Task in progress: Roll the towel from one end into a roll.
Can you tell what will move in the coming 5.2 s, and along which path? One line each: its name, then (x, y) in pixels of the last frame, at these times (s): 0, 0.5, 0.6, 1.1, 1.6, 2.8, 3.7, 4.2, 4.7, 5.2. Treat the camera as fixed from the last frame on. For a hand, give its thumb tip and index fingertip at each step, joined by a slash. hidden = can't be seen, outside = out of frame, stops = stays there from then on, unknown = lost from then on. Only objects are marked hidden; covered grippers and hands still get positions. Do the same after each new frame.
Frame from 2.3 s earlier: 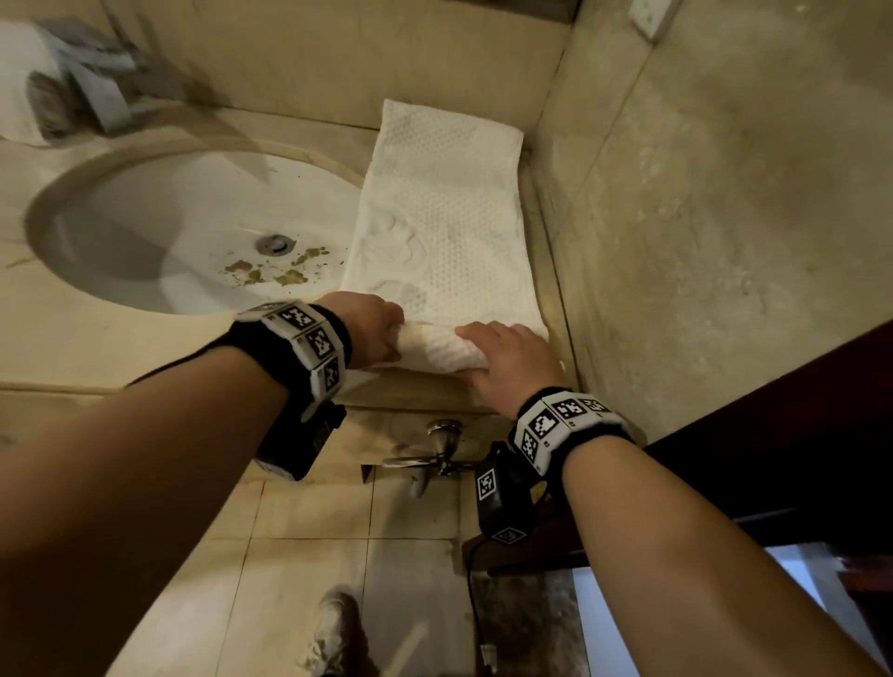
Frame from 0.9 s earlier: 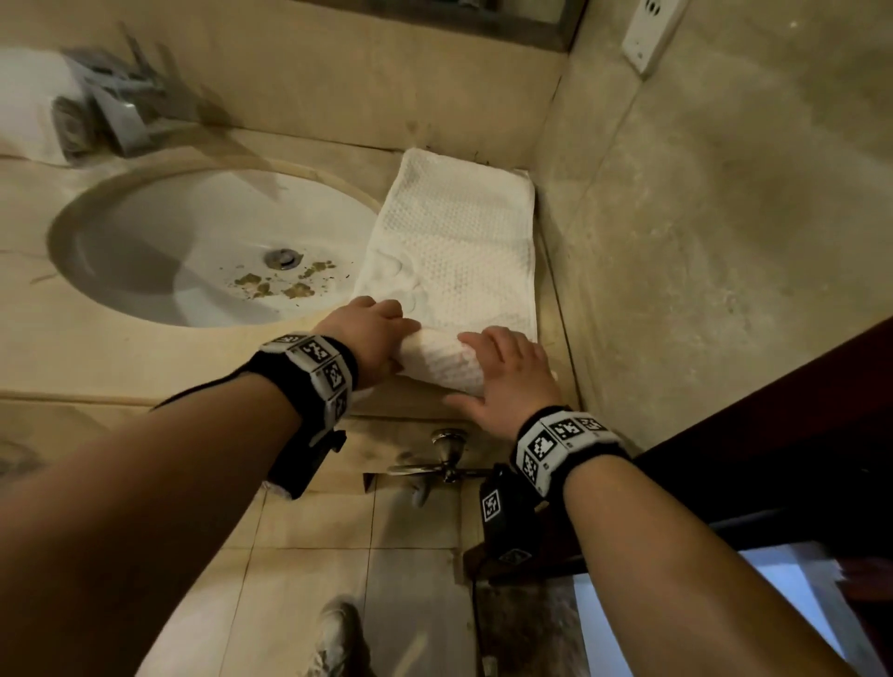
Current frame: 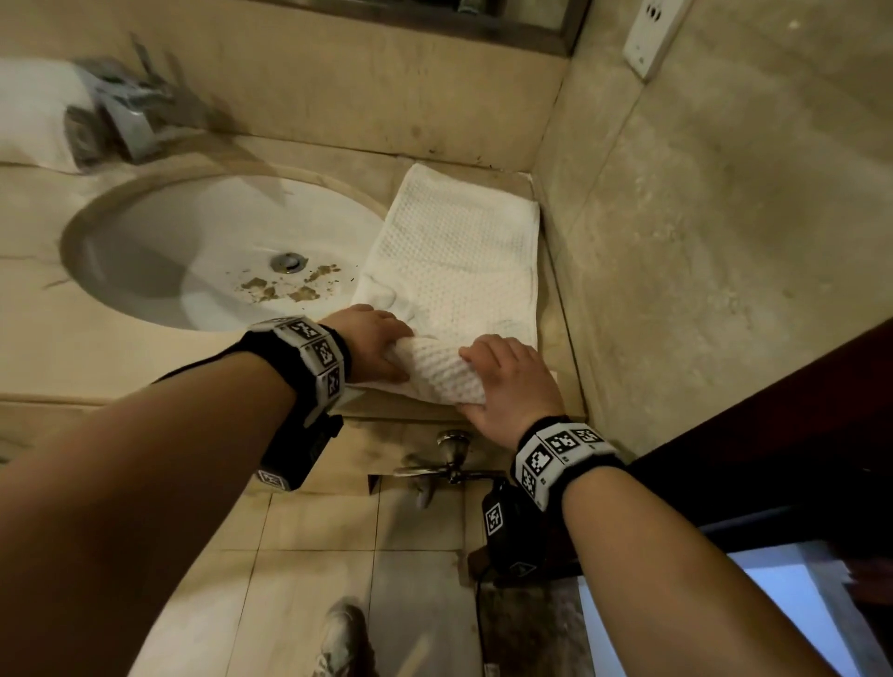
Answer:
white textured towel: (449, 293) (445, 299) (446, 297) (442, 310) (443, 309) (453, 315) (439, 330) (432, 335) (436, 338) (428, 350)
left hand: (413, 371)/(417, 327) (412, 377)/(424, 330) (413, 379)/(422, 335) (404, 421)/(396, 343) (408, 387)/(407, 320) (424, 367)/(439, 298) (398, 365)/(412, 302) (399, 359)/(408, 306) (390, 366)/(415, 292) (385, 361)/(419, 305)
right hand: (460, 422)/(464, 362) (453, 382)/(457, 339) (457, 397)/(455, 339) (449, 385)/(455, 355) (469, 421)/(474, 352) (460, 362)/(478, 309) (470, 330)/(474, 302) (454, 376)/(459, 316) (454, 346)/(459, 306) (447, 382)/(447, 317)

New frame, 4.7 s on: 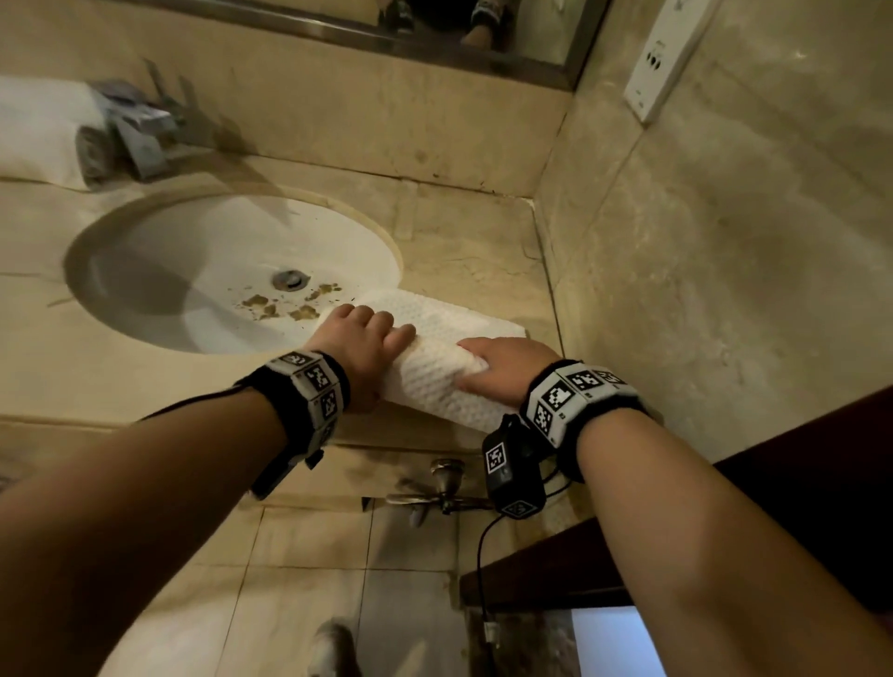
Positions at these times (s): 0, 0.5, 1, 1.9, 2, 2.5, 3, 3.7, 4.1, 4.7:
white textured towel: (433, 368) (425, 381) (426, 377) (432, 377) (434, 375) (423, 366) (380, 309) (31, 250) outside outside
left hand: (386, 395)/(413, 322) (381, 391)/(416, 335) (386, 398)/(420, 327) (388, 390)/(415, 324) (391, 390)/(413, 320) (370, 384)/(412, 309) (287, 348)/(336, 257) outside outside outside
right hand: (450, 378)/(456, 336) (441, 415)/(444, 348) (448, 405)/(455, 335) (464, 411)/(468, 328) (472, 419)/(469, 326) (459, 401)/(466, 323) (430, 356)/(430, 258) (137, 289)/(97, 154) outside outside

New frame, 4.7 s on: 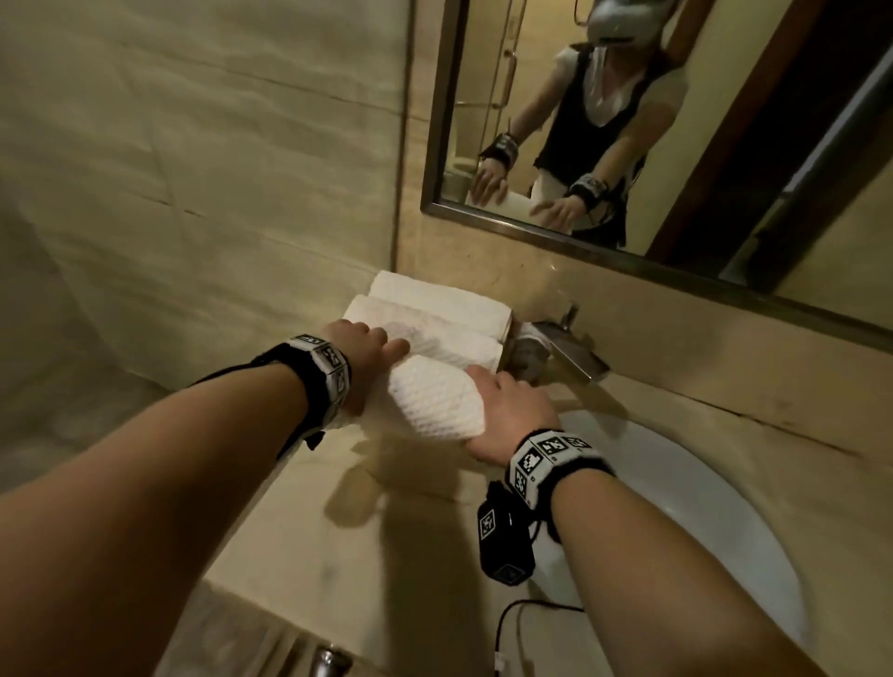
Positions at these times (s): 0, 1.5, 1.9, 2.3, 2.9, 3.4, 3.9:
white textured towel: (424, 398) (405, 378) (402, 379) (399, 384) (398, 380) (396, 370) (402, 366)
left hand: (349, 418)/(395, 349) (411, 400)/(425, 338) (405, 409)/(432, 330) (404, 406)/(429, 328) (405, 405)/(421, 324) (365, 356)/(386, 318) (369, 348)/(381, 318)
right hand: (461, 438)/(468, 365) (482, 358)/(498, 378) (479, 345)/(487, 368) (492, 295)/(514, 310) (415, 348)/(445, 313) (418, 394)/(425, 332) (419, 395)/(427, 332)

